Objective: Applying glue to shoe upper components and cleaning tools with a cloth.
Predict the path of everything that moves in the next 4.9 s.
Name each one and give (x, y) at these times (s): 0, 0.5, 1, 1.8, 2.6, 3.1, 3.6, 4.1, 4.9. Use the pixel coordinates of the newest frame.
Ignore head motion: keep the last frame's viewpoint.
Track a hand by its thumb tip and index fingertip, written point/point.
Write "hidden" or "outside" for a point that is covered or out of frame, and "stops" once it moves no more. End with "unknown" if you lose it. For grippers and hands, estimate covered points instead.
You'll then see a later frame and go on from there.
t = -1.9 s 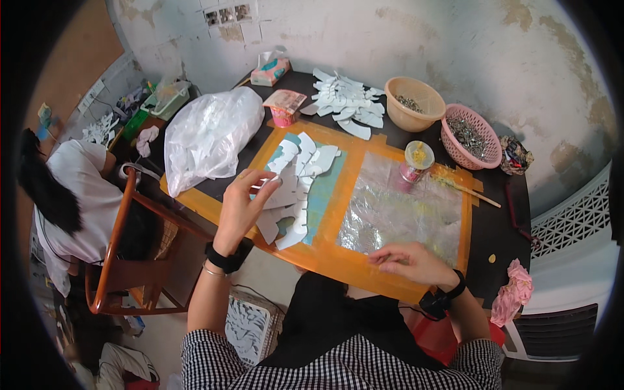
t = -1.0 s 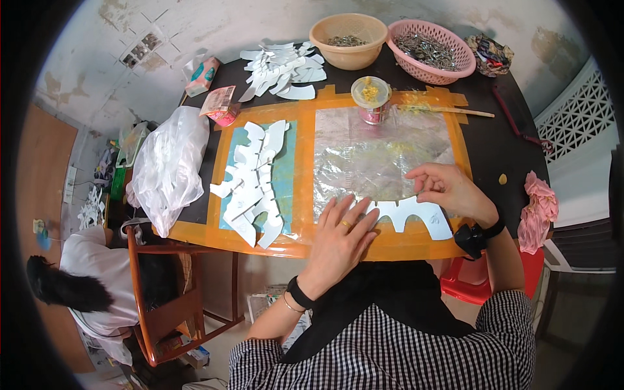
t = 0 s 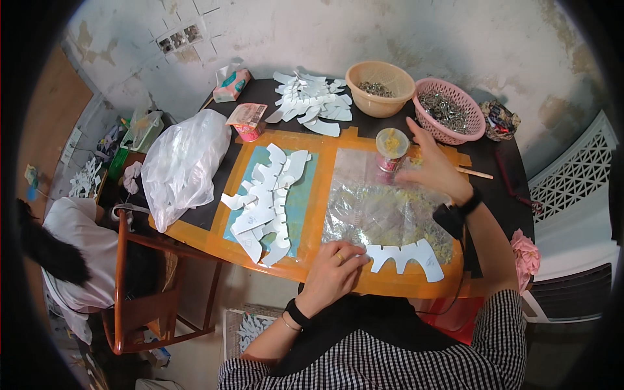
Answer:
white notched shoe upper piece: hidden hidden hidden (265, 190) (375, 195) (390, 195) (393, 200) (395, 202) (390, 211)
pink glue can: (390, 160) (382, 135) (382, 134) (378, 153) (387, 156) (390, 166) (383, 155) stops
clear plastic cup lid with glue residue: (392, 143) (386, 119) (381, 121) (377, 137) (380, 138) (388, 149) (381, 136) stops
left hand: (358, 267)/(365, 259) (361, 268)/(366, 259) (281, 232)/(279, 215) (254, 208)/(247, 199) (425, 215)/(410, 199) (405, 194)/(399, 188) (365, 226)/(366, 206) (367, 234)/(371, 215) (357, 232)/(359, 211)
right hand: (400, 176)/(411, 121) (383, 140)/(395, 96) (390, 145)/(396, 107) (374, 156)/(394, 115) (389, 124)/(392, 115) (395, 163)/(389, 131) (383, 163)/(391, 120) (423, 210)/(424, 183) (438, 215)/(435, 207)

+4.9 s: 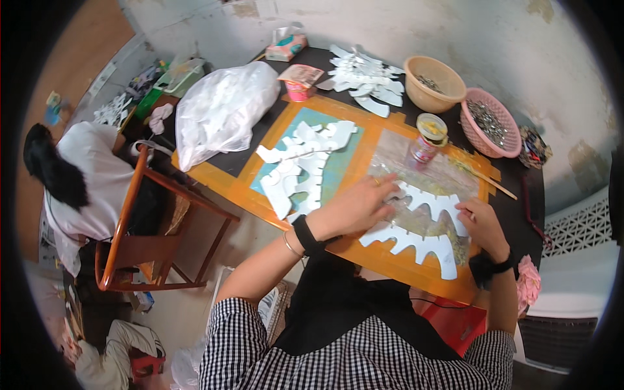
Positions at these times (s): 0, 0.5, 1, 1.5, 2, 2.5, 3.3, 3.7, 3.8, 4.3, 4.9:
white notched shoe upper piece: hidden (288, 152) (292, 114) (360, 162) (412, 162) (422, 160) (420, 145) (420, 155) (423, 161) (428, 165) (422, 161)
pink glue can: (425, 147) (425, 147) (428, 125) stops
clear plastic cup lid with glue residue: (431, 127) (431, 127) (432, 109) stops
left hand: (386, 212)/(392, 192) (280, 160)/(283, 142) (266, 138)/(277, 125) (385, 177)/(391, 164) (388, 164)/(388, 150) (396, 143)/(398, 136) (417, 136)/(411, 124) (398, 150)/(394, 148) (402, 148)/(398, 145) (417, 173)/(421, 160) (441, 202)/(437, 170)
right hand: (461, 217)/(460, 209) (440, 176)/(456, 132) (424, 135)/(447, 94) (389, 236)/(392, 168) (438, 166)/(428, 160) (444, 169)/(447, 161) (443, 151)/(435, 145) (454, 169)/(454, 160) (455, 174)/(455, 165) (454, 180)/(452, 177) (477, 177)/(476, 171)

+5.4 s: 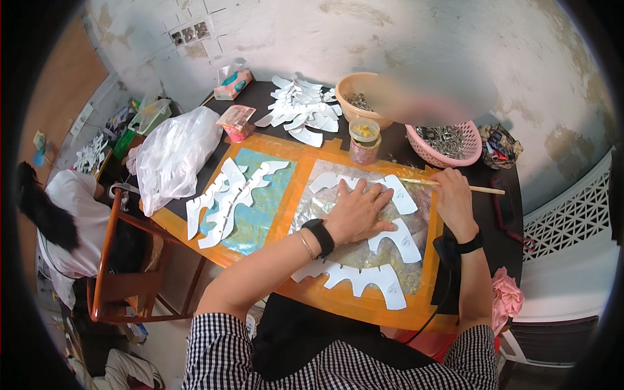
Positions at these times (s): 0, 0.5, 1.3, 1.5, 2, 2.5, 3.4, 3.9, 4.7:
white notched shoe upper piece: (239, 198) (239, 198) (239, 198) (239, 198) (238, 192) (251, 202) (236, 229) (227, 231) (240, 236)
white notched shoe upper piece: (220, 187) (220, 187) (220, 187) (220, 187) (213, 194) (232, 203) (209, 182) (205, 182) (257, 189)
white notched shoe upper piece: (202, 202) (202, 202) (202, 202) (202, 202) (194, 209) (214, 192) (198, 188) (187, 189) hidden
wooden glue brush: (453, 186) (450, 184) (437, 180) (439, 186) (447, 192) stops
left hand: (394, 229)/(388, 191) (398, 230)/(389, 192) (349, 163)/(345, 160) (282, 191)/(277, 176) (221, 220)/(219, 208) (216, 231)/(211, 207) (195, 208)/(199, 194) (180, 194)/(181, 188) (232, 186)/(235, 173)
right hand: (437, 189)/(435, 182) (441, 184)/(445, 177) (447, 189)/(447, 187) (446, 187)/(444, 185) (284, 212)/(281, 195) (282, 195)/(271, 189) (254, 263)/(243, 234) (238, 256)/(231, 226) (277, 214)/(279, 200)

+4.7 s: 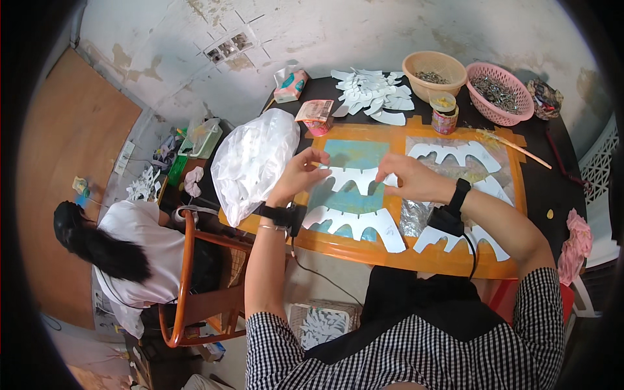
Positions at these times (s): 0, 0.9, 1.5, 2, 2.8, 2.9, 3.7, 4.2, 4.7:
white notched shoe upper piece: hidden (288, 180) (342, 169) (359, 143) (352, 148) (356, 146) stops
left hand: (329, 176)/(329, 163) (276, 194)/(276, 194) (311, 160)/(313, 155) (332, 142)/(323, 135) (341, 161)/(346, 149) (349, 172)/(356, 158) (334, 181)/(326, 166) (417, 234)/(408, 194) (407, 234)/(401, 187)
right hand: (384, 192)/(384, 180) (388, 206)/(385, 190) (362, 183)/(348, 169) (381, 142)/(378, 132) (376, 153)/(367, 150) (381, 157)/(366, 154) (577, 232)/(544, 240) unknown

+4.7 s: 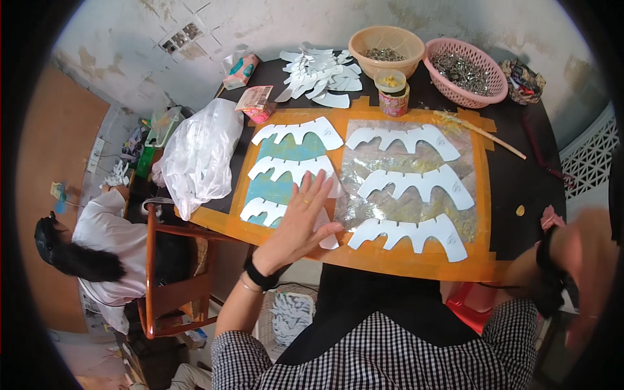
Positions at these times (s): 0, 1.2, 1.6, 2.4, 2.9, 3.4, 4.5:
pink glue can: (394, 100) (360, 230) (368, 231) (353, 242) (341, 247) (341, 248) (330, 241)
clear plastic cup lid with glue residue: (390, 81) (371, 214) (390, 218) (411, 96) (398, 108) stops
wooden glue brush: (483, 134) (483, 134) (483, 134) (467, 127) (458, 124) (489, 136) (542, 121)
left hand: (343, 229)/(335, 179) (386, 246)/(357, 197) (384, 249)/(366, 200) (374, 266)/(345, 210) (367, 259)/(339, 217) (361, 256)/(339, 219) (365, 264)/(335, 218)

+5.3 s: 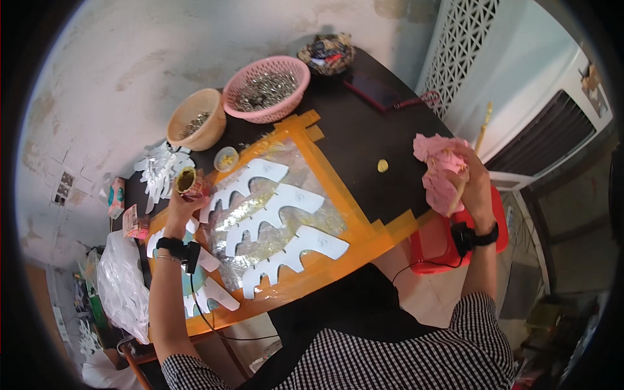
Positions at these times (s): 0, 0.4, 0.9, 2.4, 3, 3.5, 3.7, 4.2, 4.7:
wooden glue brush: (470, 161) (464, 144) (438, 224) (256, 347) (282, 351) (269, 350) (269, 352) (249, 327) (267, 335)
pink cloth: (442, 171) (441, 169) (356, 315) (256, 355) (264, 349) (270, 360) (274, 362) (276, 367) (246, 371)
left hand: (206, 201)/(188, 174) (191, 223)/(164, 187) (320, 327)/(323, 284) (248, 368)/(241, 347) (258, 361)/(249, 345) (268, 361)/(256, 348) (271, 364)/(259, 350) (281, 365)/(268, 348) (251, 375)/(238, 353)
right hand: (447, 168)/(455, 145) (445, 150)/(454, 143) (414, 244)/(426, 240) (273, 371)/(248, 347) (275, 327)/(278, 346) (274, 323)/(271, 345) (278, 330)/(272, 348) (272, 333)/(262, 333) (273, 313)/(269, 333)

